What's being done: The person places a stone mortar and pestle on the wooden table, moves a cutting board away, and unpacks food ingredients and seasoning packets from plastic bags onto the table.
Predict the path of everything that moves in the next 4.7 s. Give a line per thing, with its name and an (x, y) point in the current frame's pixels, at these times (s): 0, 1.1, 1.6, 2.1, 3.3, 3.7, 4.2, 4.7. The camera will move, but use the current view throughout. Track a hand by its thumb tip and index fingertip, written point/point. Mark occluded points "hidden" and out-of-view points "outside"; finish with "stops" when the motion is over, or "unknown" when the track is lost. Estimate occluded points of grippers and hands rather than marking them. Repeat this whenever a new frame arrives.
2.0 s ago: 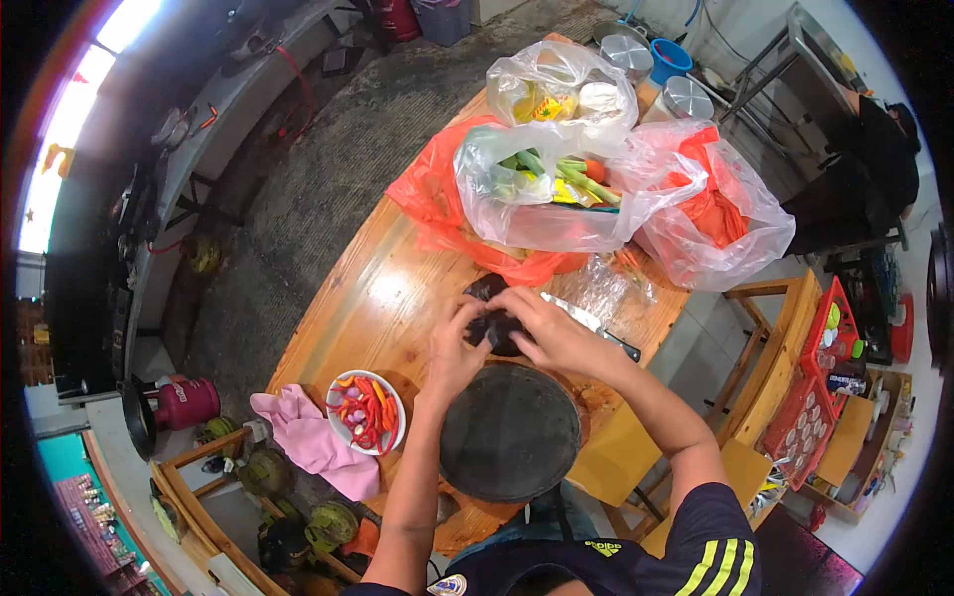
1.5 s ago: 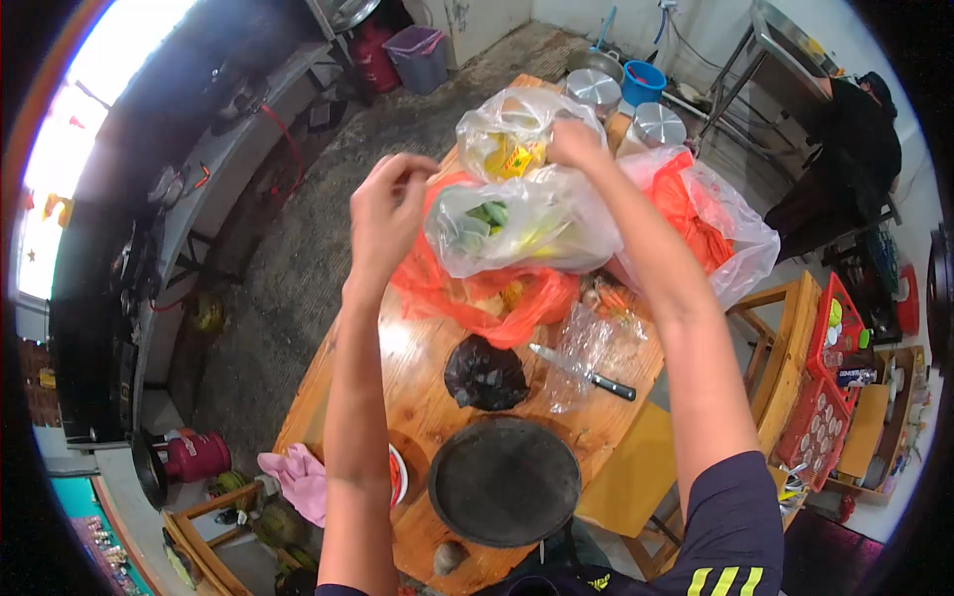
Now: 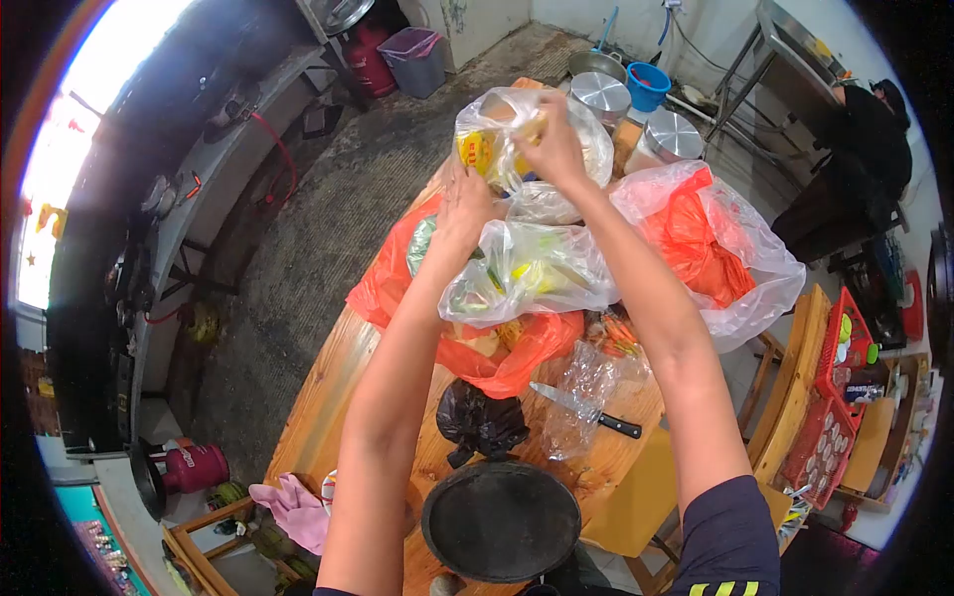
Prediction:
clear plastic bag of seasonings: (514, 142) (517, 131) (555, 119) (720, 139) (718, 461) (650, 536) (385, 473) (372, 458)
yellow cooking oil pouch: (477, 152) (466, 148) (469, 158) (468, 166) (444, 157) stops
blue and white salt packet: hidden (532, 152) (550, 145) (723, 210) hidden hidden hidden hidden
left hand: (504, 206)/(470, 170) (477, 177)/(447, 144) (474, 186)/(463, 140) (461, 193)/(462, 155) (428, 182)/(409, 161) (563, 559)/(570, 472) (356, 450)/(349, 431) (342, 434)/(343, 422)
right hand: (524, 129)/(536, 116) (541, 114)/(535, 105) (595, 67)/(595, 55) (783, 61)/(779, 47) (770, 451)/(775, 431) (640, 568)/(649, 544) (391, 465)/(375, 460) (412, 462)/(406, 454)

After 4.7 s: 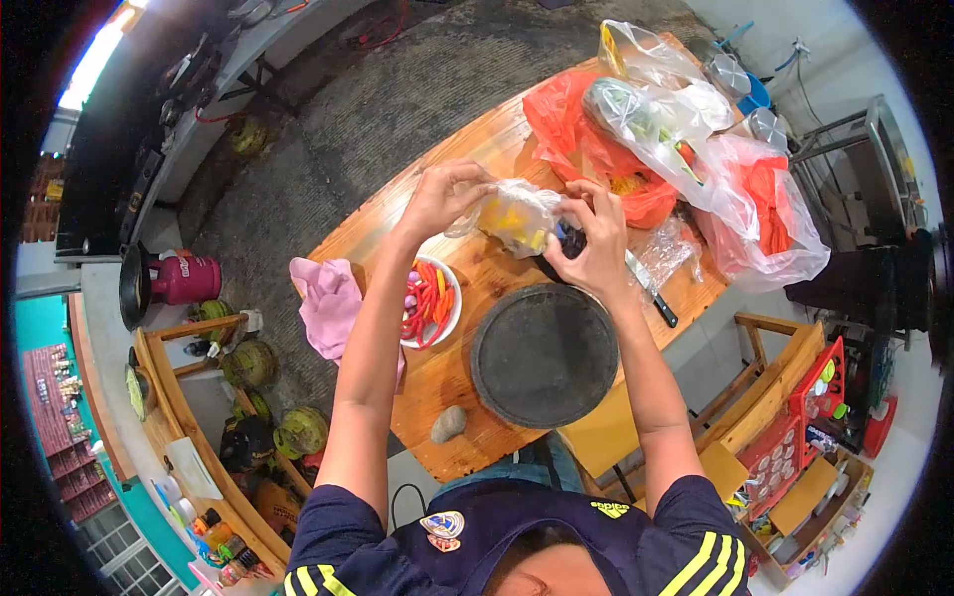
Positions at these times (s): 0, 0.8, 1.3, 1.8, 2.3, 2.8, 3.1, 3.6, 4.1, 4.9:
clear plastic bag of seasonings: (514, 218) (515, 218) (513, 213) (528, 226) (523, 210) (492, 201) (495, 196) (525, 212) (520, 214) (512, 201)
blue and white salt packet: hidden (540, 222) (551, 225) (555, 220) (559, 215) (542, 223) (534, 227) (521, 233) stops
left hand: (490, 190)/(492, 182) (465, 184)/(477, 180) (473, 169)/(461, 183) (479, 171)/(485, 189) (451, 162)/(457, 189) (438, 157)/(465, 139) (487, 195)/(466, 113) (463, 193)/(479, 162) (461, 195)/(473, 161) (461, 190)/(470, 144)
right hand: (558, 227)/(562, 214) (561, 263)/(564, 250) (609, 269)/(625, 269) (521, 272)/(527, 253) (499, 258)/(498, 252) (496, 160)/(493, 158) (503, 214)/(486, 156) (552, 286)/(556, 239) (515, 259)/(518, 253) (526, 188)/(526, 164)

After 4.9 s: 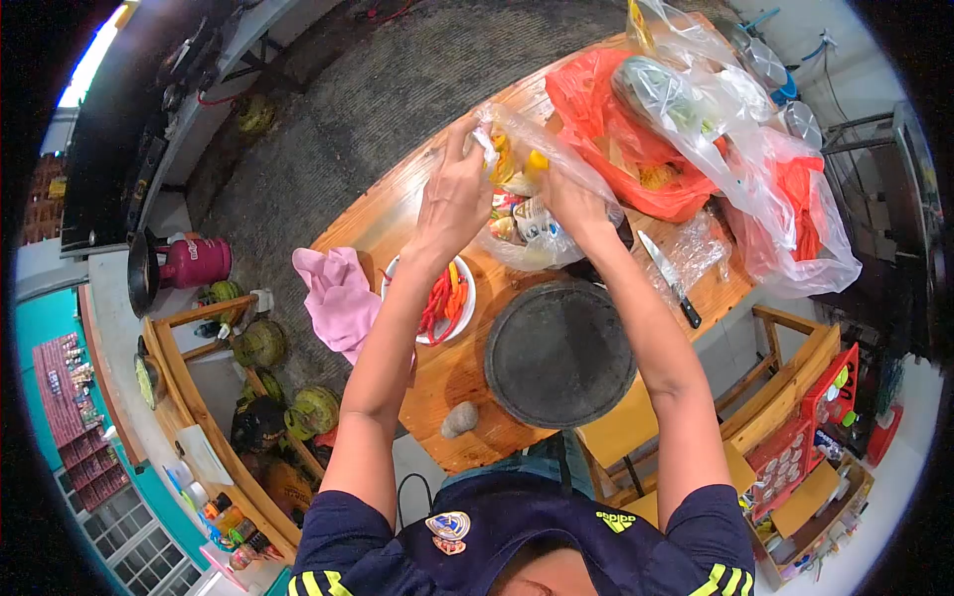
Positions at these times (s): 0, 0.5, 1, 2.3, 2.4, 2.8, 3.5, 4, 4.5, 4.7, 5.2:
clear plastic bag of seasonings: (534, 194) (547, 194) (542, 202) (533, 225) (534, 228) (538, 224) (532, 215) (524, 217) stops
blue and white salt packet: (537, 222) (546, 213) (532, 228) (599, 223) (663, 243) (688, 286) (635, 307) stops
red and yellow seasoning packet: hidden hidden hidden (510, 208) (510, 208) (510, 208) hidden hidden (674, 271) (683, 310) hidden
left hand: (475, 179)/(486, 127) (486, 188)/(497, 142) (484, 191)/(495, 137) (484, 197)/(504, 139) (484, 197)/(504, 139) (479, 197)/(494, 146) (472, 191)/(497, 132) (478, 197)/(503, 137) (475, 198)/(496, 141) (479, 201)/(498, 143) (478, 197)/(492, 149)
right hand: (548, 175)/(548, 149) (562, 222)/(569, 180) (549, 214)/(551, 194) (639, 251)/(642, 230) (719, 268)/(721, 251) (719, 291)/(721, 293) (502, 233)/(502, 224) (484, 234)/(486, 223) (698, 274)/(681, 255) (688, 314)/(687, 300) (601, 262)/(603, 239)

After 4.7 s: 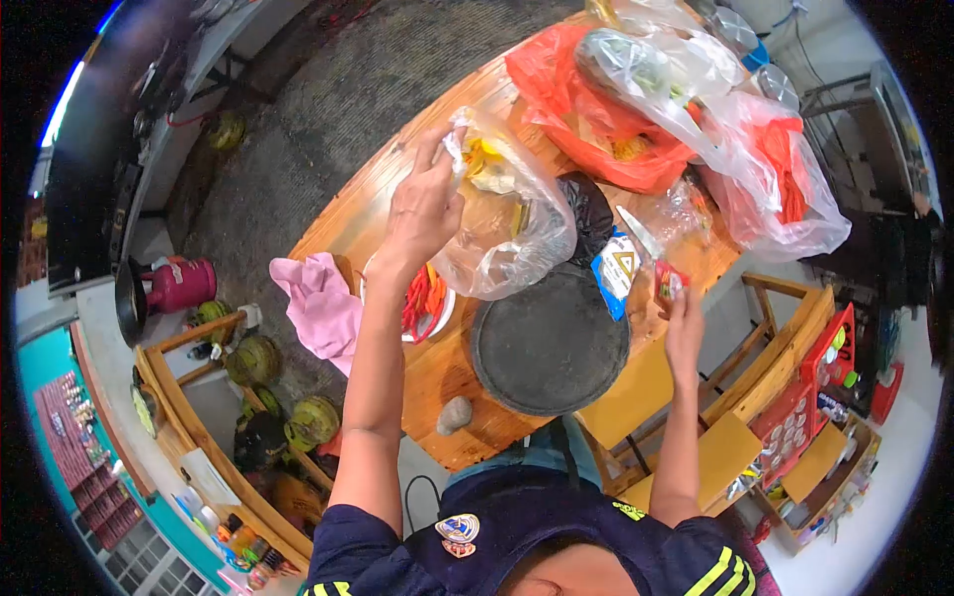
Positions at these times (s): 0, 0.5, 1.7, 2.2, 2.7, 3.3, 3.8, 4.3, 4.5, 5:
small black plastic bag: (587, 213) (580, 209) (591, 219) (604, 216) (612, 220) (616, 217) (596, 210) (605, 205) (601, 209) (609, 217)
clear plastic bag of seasonings: (499, 209) (495, 207) (474, 180) stops
left hand: (446, 191)/(458, 129) (444, 186)/(453, 136) (580, 214)/(592, 178) (587, 216)/(597, 208) (603, 181)/(597, 173) (599, 192)/(603, 180) (604, 172)/(612, 173) (576, 189)/(616, 152) (569, 204)/(616, 159) (570, 211)/(616, 159)
right hand: (675, 287)/(673, 272) (579, 241)/(579, 217) (615, 234)/(613, 212) (630, 233)/(640, 205) (631, 239)/(642, 235) (620, 289)/(638, 274) (607, 210)/(613, 205) (603, 226)/(605, 233) (585, 225)/(599, 200) (613, 247)/(612, 225)

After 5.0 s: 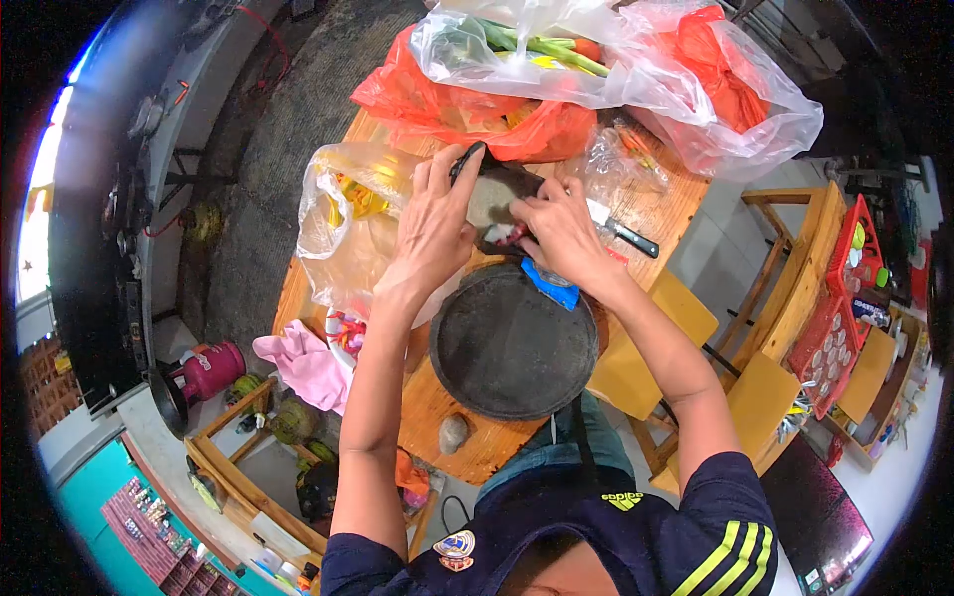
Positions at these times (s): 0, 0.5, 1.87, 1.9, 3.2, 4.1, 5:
strip of red seasoning sachets: (510, 235) (519, 218) (502, 214) (503, 211) (510, 222) (530, 213) (656, 219)
silver and pink sachet: hidden (491, 214) (484, 190) (485, 191) (476, 191) (476, 185) (473, 176)
left hand: (454, 222)/(476, 149) (458, 227)/(486, 167) (451, 205)/(451, 194) (451, 204)/(451, 193) (448, 202)/(447, 194) (450, 205)/(449, 194) (445, 198)/(445, 188)
right hand: (529, 236)/(517, 214) (538, 221)/(528, 201) (541, 224)/(525, 209) (541, 225)/(526, 211) (540, 236)/(539, 222) (591, 169)/(559, 159) (685, 213)/(684, 199)

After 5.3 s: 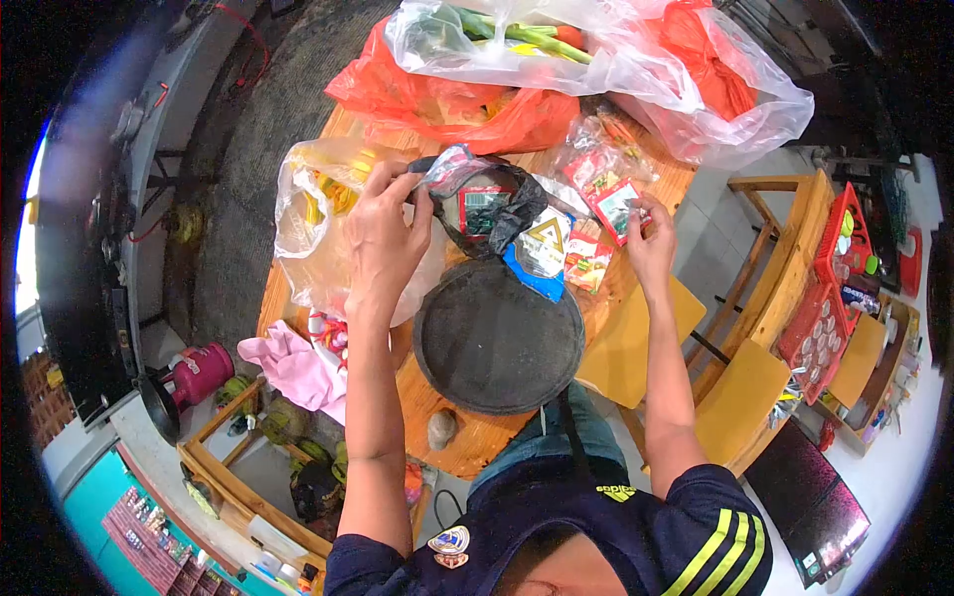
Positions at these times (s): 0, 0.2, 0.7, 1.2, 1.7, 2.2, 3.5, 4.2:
small black plastic bag: (490, 207) (492, 206) (472, 215) (483, 207) (489, 209) (470, 214) (493, 203) (491, 214)
red seasoning sachet with green panel: (483, 210) (483, 210) (488, 210) (493, 210) (600, 213) (599, 231) stops
silver and pink sachet: (452, 168) (454, 166) (463, 170) (463, 165) (457, 164) (458, 170) (468, 205) (563, 185)
left hand: (423, 193)/(422, 180) (423, 189)/(422, 179) (434, 187)/(430, 178) (433, 190)/(432, 177) (428, 188)/(428, 175) (429, 191)/(429, 180) (447, 208)/(448, 190) (444, 213)/(445, 185)
right hand: (638, 212)/(640, 202) (591, 203)/(593, 191) (503, 216)/(497, 210) (526, 217)/(530, 205) (625, 207)/(635, 188) (506, 193)/(507, 193) (584, 205)/(599, 177) (593, 187)/(586, 168)

